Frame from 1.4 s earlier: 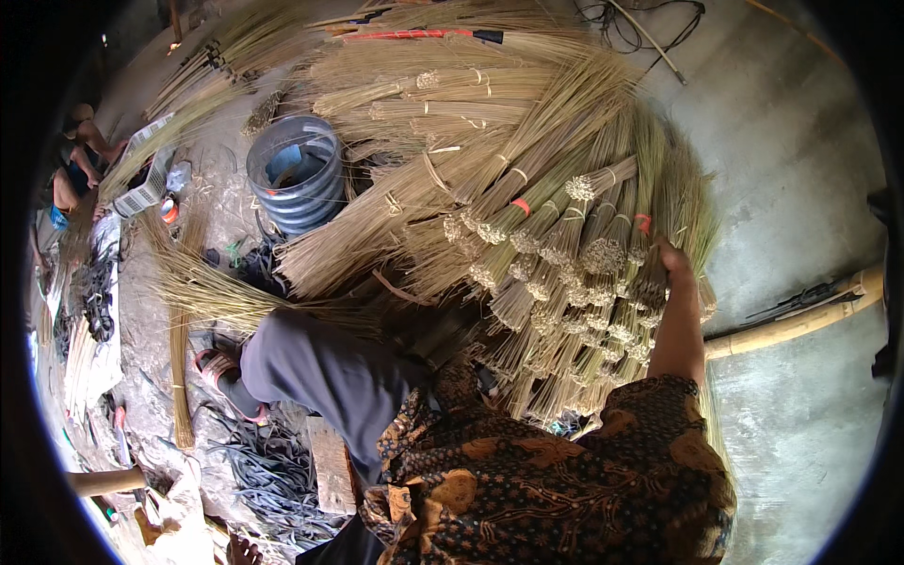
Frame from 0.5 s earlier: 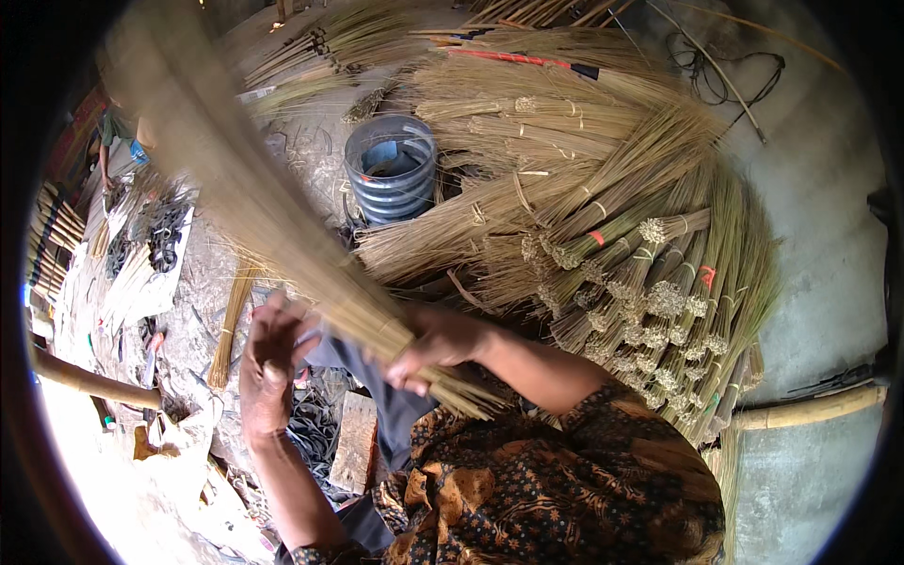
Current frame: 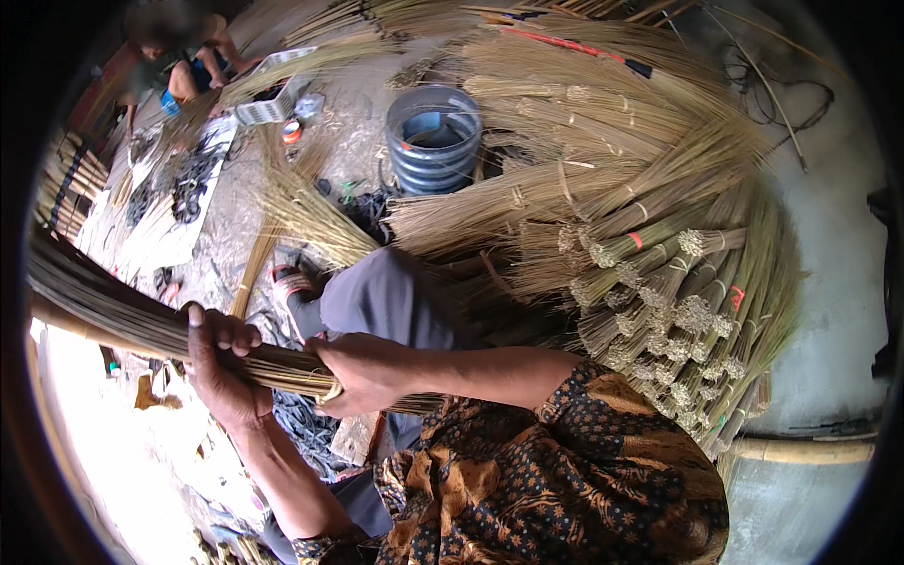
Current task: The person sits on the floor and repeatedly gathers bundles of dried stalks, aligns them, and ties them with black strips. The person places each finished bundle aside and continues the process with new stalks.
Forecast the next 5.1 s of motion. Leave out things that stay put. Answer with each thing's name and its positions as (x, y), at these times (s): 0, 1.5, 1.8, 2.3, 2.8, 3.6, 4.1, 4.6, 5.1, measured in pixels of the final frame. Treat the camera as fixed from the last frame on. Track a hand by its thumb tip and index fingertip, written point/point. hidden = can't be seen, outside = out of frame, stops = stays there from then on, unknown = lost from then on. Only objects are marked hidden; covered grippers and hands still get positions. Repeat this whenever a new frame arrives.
bundle of dried stalks: (177, 333) (130, 468) (220, 381) (303, 366) (310, 365) (309, 365) (294, 380) (217, 382) (234, 299)
handful of dried stalks: hidden hidden hidden hidden hidden hidden (272, 332) (357, 185) hidden
left hand: (190, 312)/(203, 311) (203, 519)/(208, 527) (274, 410)/(280, 414) (354, 389)/(356, 388) (346, 398)/(348, 393) (344, 401)/(351, 399) (337, 399)/(340, 413) (277, 408)/(283, 419) (311, 399)/(310, 401)
right hand: (329, 404)/(318, 360) (307, 293)/(293, 266) (288, 390)/(302, 392) (330, 403)/(343, 400) (332, 390)/(340, 390) (341, 389)/(351, 386) (285, 361)/(296, 354) (406, 225)/(411, 218) (302, 224)/(307, 201)

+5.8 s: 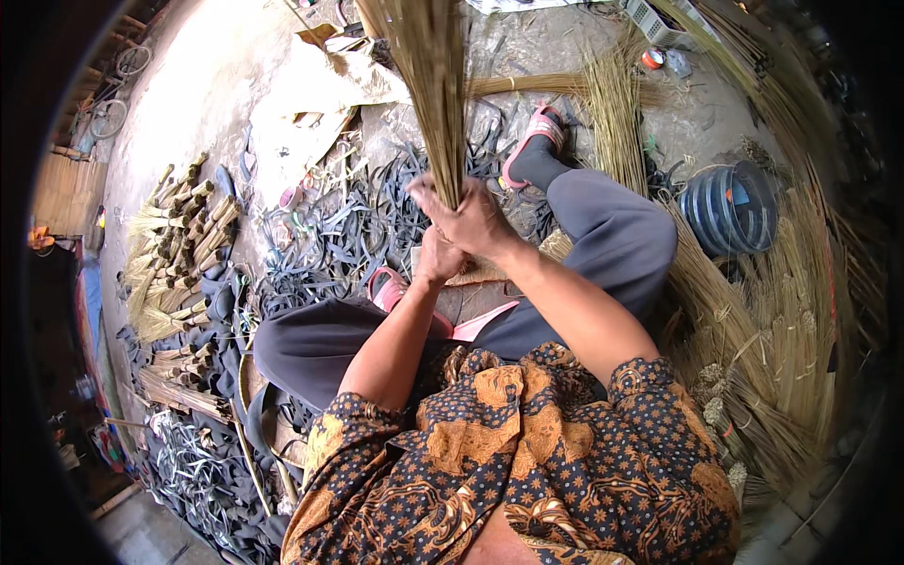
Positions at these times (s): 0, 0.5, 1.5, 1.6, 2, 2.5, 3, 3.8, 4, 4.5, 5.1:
bundle of dried stalks: (438, 120) (432, 121) (588, 58) (577, 58) (508, 59) (436, 99) (408, 115) (477, 100) (525, 85) (531, 62) (446, 71)
left hand: (473, 223)/(471, 211) (477, 234)/(472, 214) (505, 237)/(481, 218) (498, 233)/(480, 220) (501, 211)/(489, 201) (481, 224)/(469, 203) (462, 191)/(456, 184) (482, 245)/(471, 234) (504, 244)/(496, 225) (474, 202)/(457, 179) (391, 172)/(369, 175)
right hand: (414, 189)/(412, 180) (422, 205)/(425, 194) (501, 135)/(489, 152) (489, 130)/(475, 143) (468, 84)/(467, 110) (448, 183)/(462, 182) (486, 161)/(486, 169) (459, 127)/(439, 113) (462, 115)/(457, 118) (474, 91)/(455, 93) (476, 203)/(482, 204)

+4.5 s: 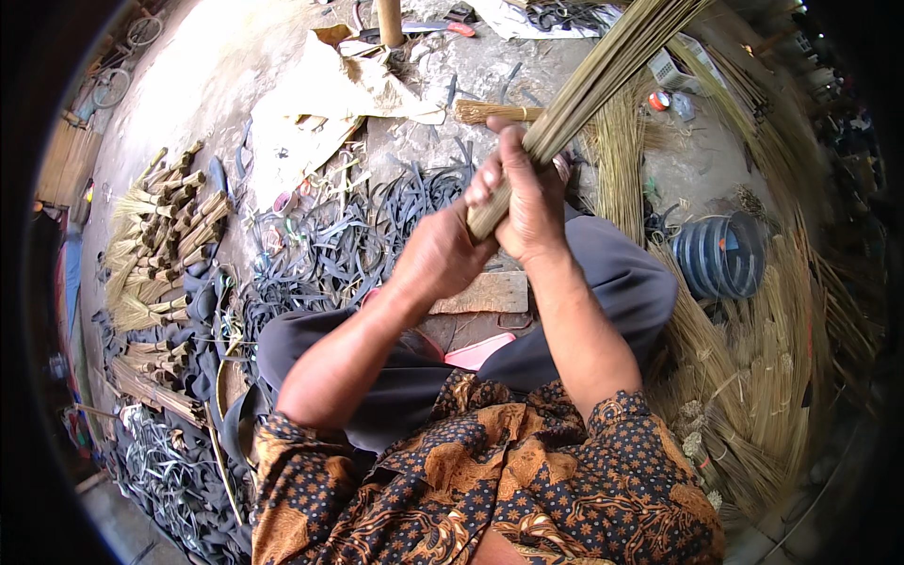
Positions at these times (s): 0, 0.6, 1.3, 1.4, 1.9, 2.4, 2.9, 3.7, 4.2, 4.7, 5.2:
bundle of dried stalks: (572, 110) (475, 99) (475, 101) (483, 108) (519, 128) (504, 128) (596, 169) (511, 165) (536, 114) (554, 146) (548, 133)
black rubber strip: hidden (485, 232) (473, 239) (479, 254) (431, 202) (441, 217) (471, 249) (457, 206) (463, 216) (459, 218) (446, 211)
left hand: (494, 241)/(478, 215) (410, 198)/(384, 197) (402, 195)/(379, 194) (410, 195)/(386, 195) (427, 207)/(394, 163) (428, 217)/(418, 200) (489, 287)/(482, 274) (445, 220)/(441, 204) (465, 244)/(453, 234) (467, 237)/(445, 231) (444, 216)/(434, 205)
right hand: (519, 134)/(492, 128) (475, 231)/(481, 232) (478, 240)/(469, 230) (479, 251)/(469, 245) (445, 226)/(444, 253) (465, 247)/(463, 265) (493, 231)/(485, 213) (461, 209)/(459, 220) (500, 244)/(505, 255) (481, 217)/(484, 216) (450, 216)/(447, 220)

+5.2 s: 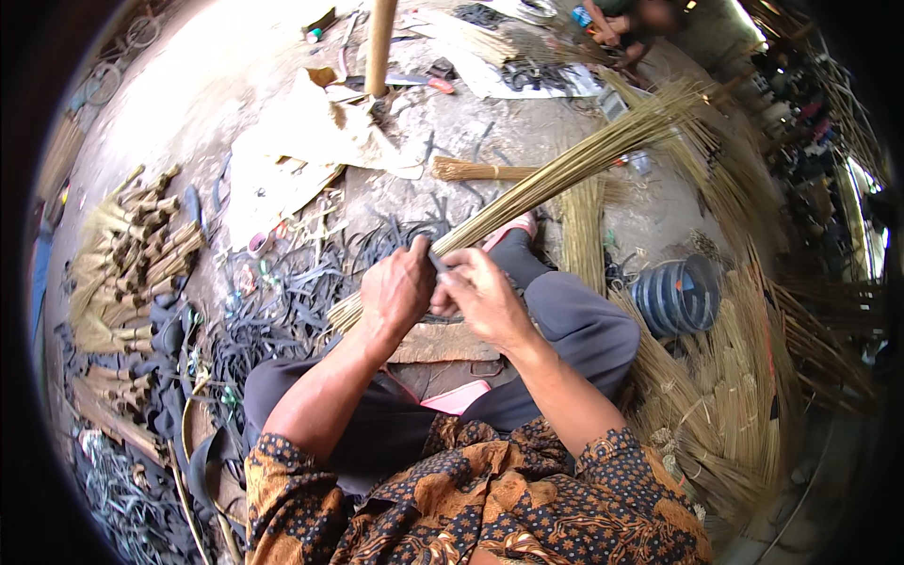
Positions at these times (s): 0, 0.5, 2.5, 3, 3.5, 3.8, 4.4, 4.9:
bundle of dried stalks: (530, 194) (542, 190) (536, 212) (492, 154) (470, 138) (483, 138) (378, 136) (437, 194)
black rubber strip: (436, 263) (463, 268) (462, 255) (468, 215) (446, 206) (447, 218) (430, 286) (485, 325)
left hand: (432, 267)/(423, 256) (472, 294)/(460, 283) (461, 278)/(443, 262) (477, 227)/(468, 229) (450, 217)/(437, 214) (455, 230)/(442, 219) (435, 177)/(422, 196) (501, 208)/(481, 214)
right hand: (444, 267)/(439, 270) (479, 278)/(465, 274) (472, 256)/(478, 249) (485, 238)/(488, 242) (466, 228)/(475, 223) (471, 225)/(479, 217) (413, 325)/(428, 325) (445, 345)/(457, 345)

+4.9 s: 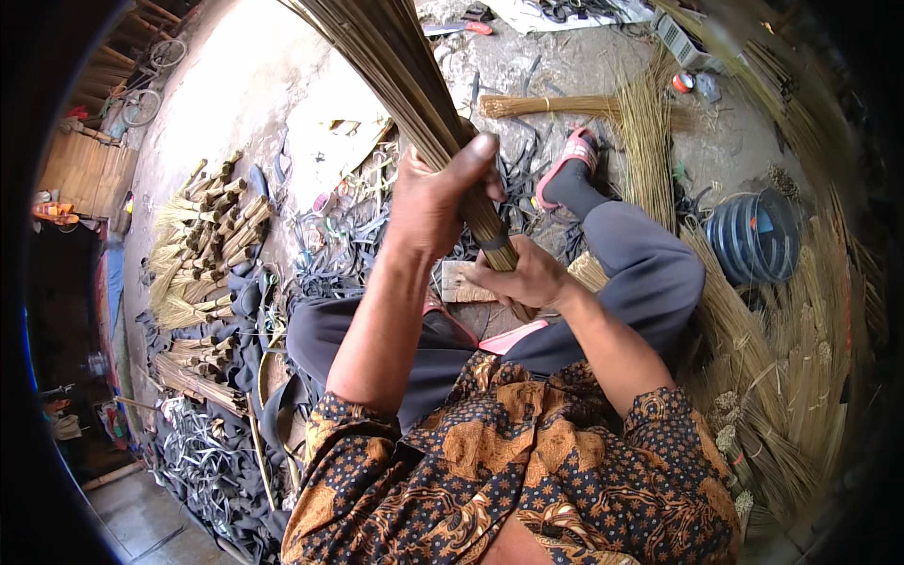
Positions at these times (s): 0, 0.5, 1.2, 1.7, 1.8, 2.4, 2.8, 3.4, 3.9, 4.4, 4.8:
bundle of dried stalks: (431, 127) (360, 218) (374, 133) (113, 243) hidden hidden hidden hidden hidden hidden hidden
bunch of loose dried stalks: (648, 162) (648, 162) (648, 162) (648, 162) (648, 162) (648, 162) (666, 190) (659, 181) (659, 179) (697, 172) (630, 33)
left hand: (478, 126)/(470, 137) (467, 223)/(463, 240) (453, 228)/(442, 222) (151, 243)/(163, 239) (210, 219)/(222, 217) (287, 250)/(291, 257) (295, 241)/(298, 247) (295, 244)/(297, 252) (298, 246)/(300, 251) (314, 221)/(312, 226) (594, 138)/(569, 80)
right hand: (470, 280)/(488, 280) (550, 224)/(546, 217) (550, 260)/(554, 248) (561, 234)/(557, 228) (593, 209)/(585, 201) (652, 250)/(681, 261) (641, 252)/(673, 260) (623, 253)/(656, 248) (638, 249)/(647, 248) (660, 243)/(664, 239) (671, 170)/(687, 135)

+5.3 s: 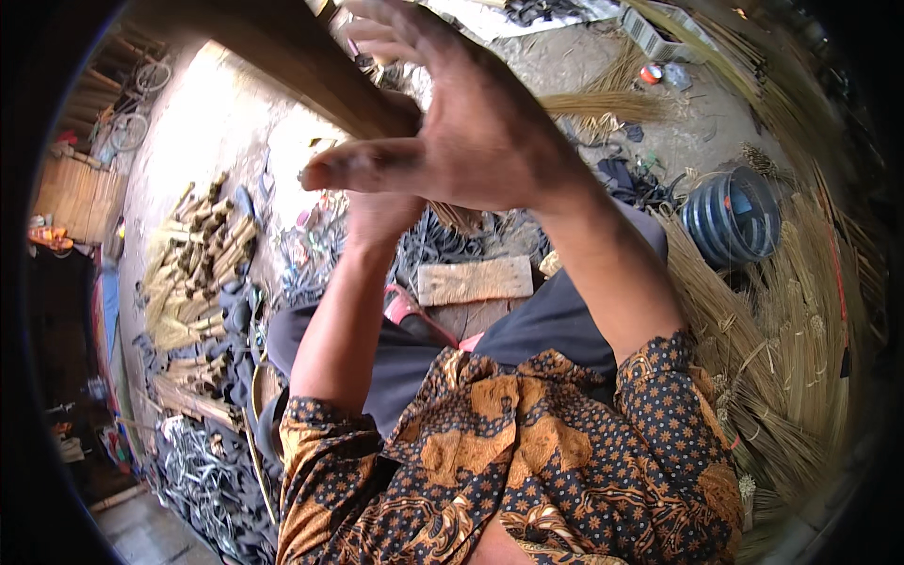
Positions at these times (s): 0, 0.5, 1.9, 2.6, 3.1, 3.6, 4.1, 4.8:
bunch of loose dried stalks: (332, 85) (398, 148) (437, 209) (445, 209) (445, 208) (433, 211) (409, 179) (433, 121)
thin handful of dried stalks: hidden hidden hidden hidden hidden (464, 216) (558, 105) (590, 144)
left hand: (429, 127)/(408, 99) (473, 233)/(463, 209) (479, 279)/(479, 279) (469, 277)/(474, 277) (466, 277)/(471, 275) (464, 275)/(470, 277) (456, 254)/(451, 267) (470, 221)/(461, 232)
right hand: (338, 171)/(385, 44) (412, 221)/(414, 209) (462, 263)/(470, 273) (466, 266)/(469, 268) (461, 265)/(464, 267) (464, 264)/(465, 269) (569, 153)/(576, 157) (658, 203)/(672, 191)

